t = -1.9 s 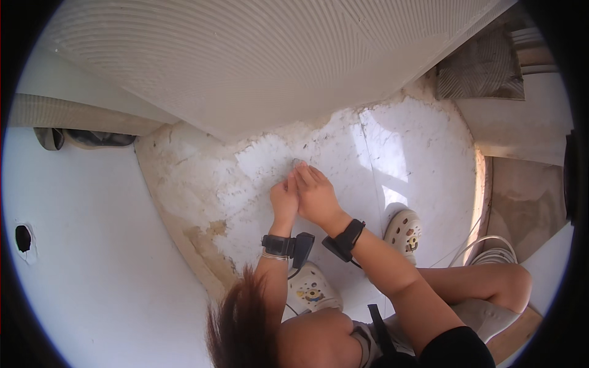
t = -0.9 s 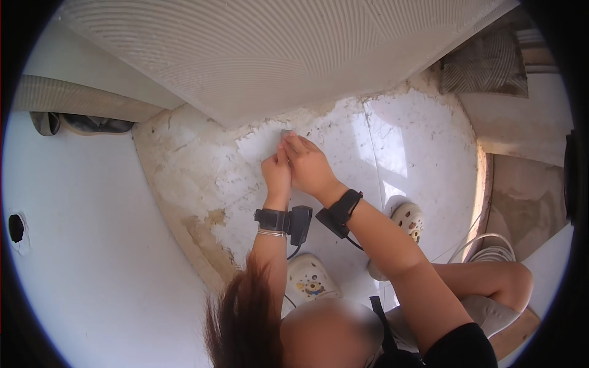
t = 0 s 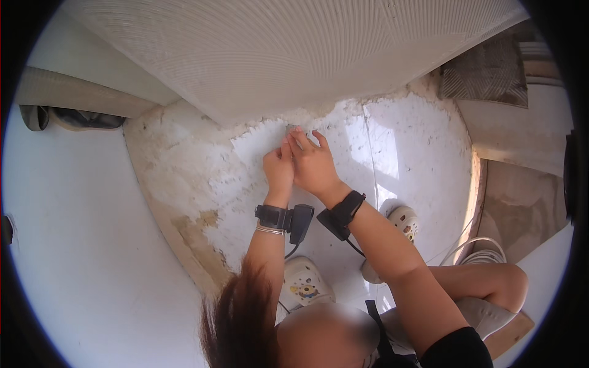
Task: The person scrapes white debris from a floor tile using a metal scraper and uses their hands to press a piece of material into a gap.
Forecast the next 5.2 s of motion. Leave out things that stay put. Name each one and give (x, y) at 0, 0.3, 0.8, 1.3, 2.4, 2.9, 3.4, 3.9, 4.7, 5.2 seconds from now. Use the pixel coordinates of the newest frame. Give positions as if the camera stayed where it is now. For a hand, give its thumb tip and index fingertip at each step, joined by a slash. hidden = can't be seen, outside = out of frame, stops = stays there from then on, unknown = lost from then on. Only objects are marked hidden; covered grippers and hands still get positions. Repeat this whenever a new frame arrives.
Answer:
small metal scraper: (290, 132) (294, 149) (292, 127) (298, 121) (306, 133) (312, 150) (305, 141) (294, 121) (307, 149) (307, 115)
left hand: (287, 141)/(295, 156) (291, 156)/(300, 168) (285, 136)/(297, 151) (291, 130)/(305, 145) (301, 140)/(310, 156) (307, 157)/(314, 171) (298, 148)/(309, 162) (289, 130)/(301, 145) (310, 154)/(314, 170) (302, 124)/(311, 142)
right hand: (295, 160)/(294, 137) (299, 174)/(296, 155) (296, 156)/(291, 136) (303, 152)/(298, 130) (309, 159)/(305, 138) (314, 175)/(312, 154) (308, 165)/(304, 147) (300, 151)/(295, 131) (314, 175)/(313, 155) (312, 145)/(307, 126)

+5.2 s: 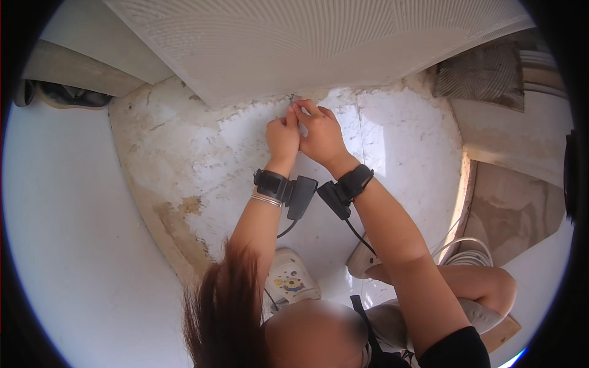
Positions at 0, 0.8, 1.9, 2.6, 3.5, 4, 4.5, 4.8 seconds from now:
small metal scraper: (294, 101) (300, 129) (304, 101) (307, 102) (305, 121) (313, 137) (311, 137) (307, 101)
left hand: (289, 110)/(297, 130) (299, 136)/(302, 153) (300, 109)/(305, 129) (298, 111)/(303, 134) (304, 126)/(307, 148) (309, 142)/(311, 162) (309, 138)/(312, 159) (303, 110)/(307, 132)
right hand: (298, 132)/(294, 112) (303, 155)/(302, 134) (306, 129)/(304, 108) (303, 135)/(301, 114) (309, 147)/(307, 125) (313, 163)/(312, 142) (314, 160)/(312, 139) (307, 131)/(305, 111)

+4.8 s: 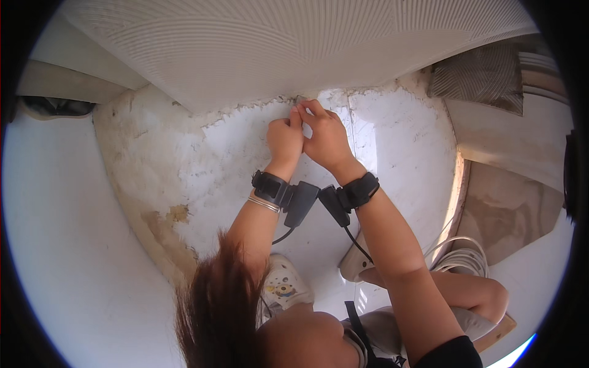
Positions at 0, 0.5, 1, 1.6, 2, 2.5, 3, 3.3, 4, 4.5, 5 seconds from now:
small metal scraper: (299, 102) (298, 132) (278, 131) (293, 122) (274, 150) (288, 125) (266, 155) (270, 159) (295, 147) (299, 152) (295, 135)
left hand: (295, 112)/(300, 135) (284, 134)/(287, 151) (267, 136)/(260, 158) (276, 128)/(276, 146) (262, 153)/(264, 170) (275, 131)/(275, 146) (257, 160)/(261, 179) (268, 148)/(279, 160) (289, 144)/(302, 157) (295, 151)/(307, 161) (289, 137)/(298, 141)
right hand: (300, 134)/(297, 113) (293, 158)/(297, 136) (266, 158)/(279, 136) (291, 149)/(299, 126) (273, 178)/(281, 151) (288, 154)/(295, 130) (264, 184)/(270, 165) (273, 174)/(275, 155) (342, 146)/(333, 131) (310, 170)/(302, 148) (308, 162)/(302, 136)

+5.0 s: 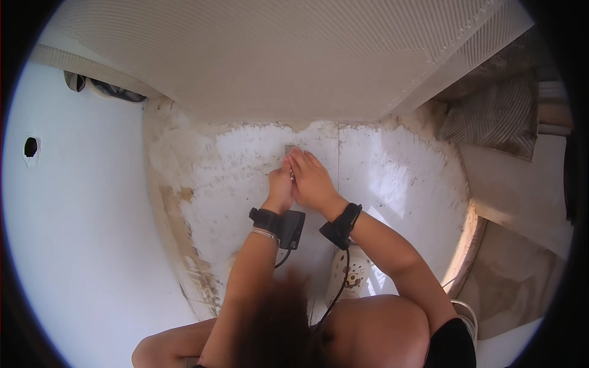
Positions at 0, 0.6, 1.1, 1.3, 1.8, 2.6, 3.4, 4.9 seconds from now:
small metal scraper: (290, 156) (290, 162) (289, 159) (282, 145) (279, 144) (280, 151) (291, 160) (296, 152)
left hand: (286, 157)/(297, 163) (286, 164)/(299, 168) (284, 163)/(296, 169) (278, 148)/(290, 157) (275, 148)/(287, 153) (275, 153)/(287, 158) (287, 161)/(298, 167) (289, 154)/(300, 163)
right hand: (294, 181)/(291, 157) (294, 185)/(293, 166) (294, 185)/(291, 166) (288, 174)/(286, 155) (285, 171)/(283, 156) (285, 176)/(284, 161) (294, 183)/(294, 172) (296, 181)/(297, 162)

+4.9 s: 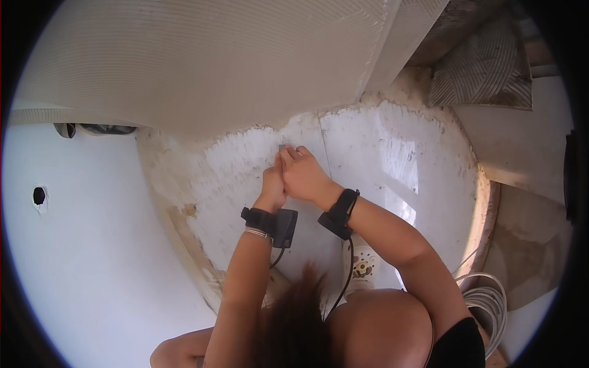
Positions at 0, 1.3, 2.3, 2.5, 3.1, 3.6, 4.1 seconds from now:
small metal scraper: (283, 151) (287, 153) (288, 130) (293, 144) (299, 148) (302, 144) (300, 139)
left hand: (276, 154)/(290, 160) (282, 154)/(296, 162) (281, 133)/(297, 144) (285, 145)/(301, 154) (292, 147)/(306, 159) (294, 144)/(306, 155) (292, 139)/(304, 151)
right hand: (287, 179)/(284, 160) (292, 185)/(290, 163) (290, 160)/(289, 142) (297, 175)/(295, 156) (300, 176)/(299, 156) (301, 173)/(301, 156) (301, 168)/(301, 148)

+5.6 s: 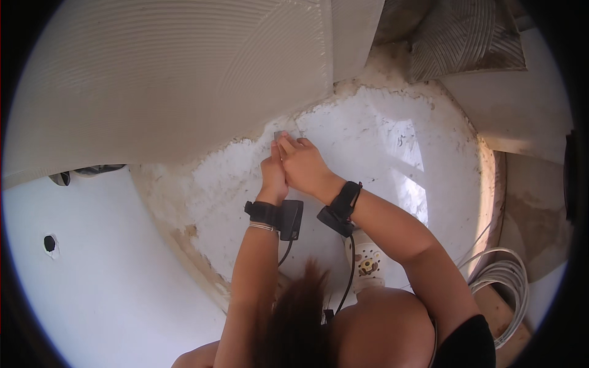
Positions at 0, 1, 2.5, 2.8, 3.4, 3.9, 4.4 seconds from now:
small metal scraper: (279, 137) (279, 138) (295, 153) (279, 126) (285, 124) (291, 124) (291, 126)
left hand: (273, 143)/(289, 151) (270, 142)/(288, 151) (287, 155)/(305, 164) (271, 128)/(289, 136) (278, 125)/(296, 134) (284, 124)/(300, 138) (285, 129)/(300, 142)
right hand: (287, 167)/(282, 148) (286, 167)/(281, 146) (303, 180)/(298, 160) (286, 154)/(283, 139) (292, 152)/(287, 128) (297, 153)/(295, 131) (296, 154)/(292, 134)

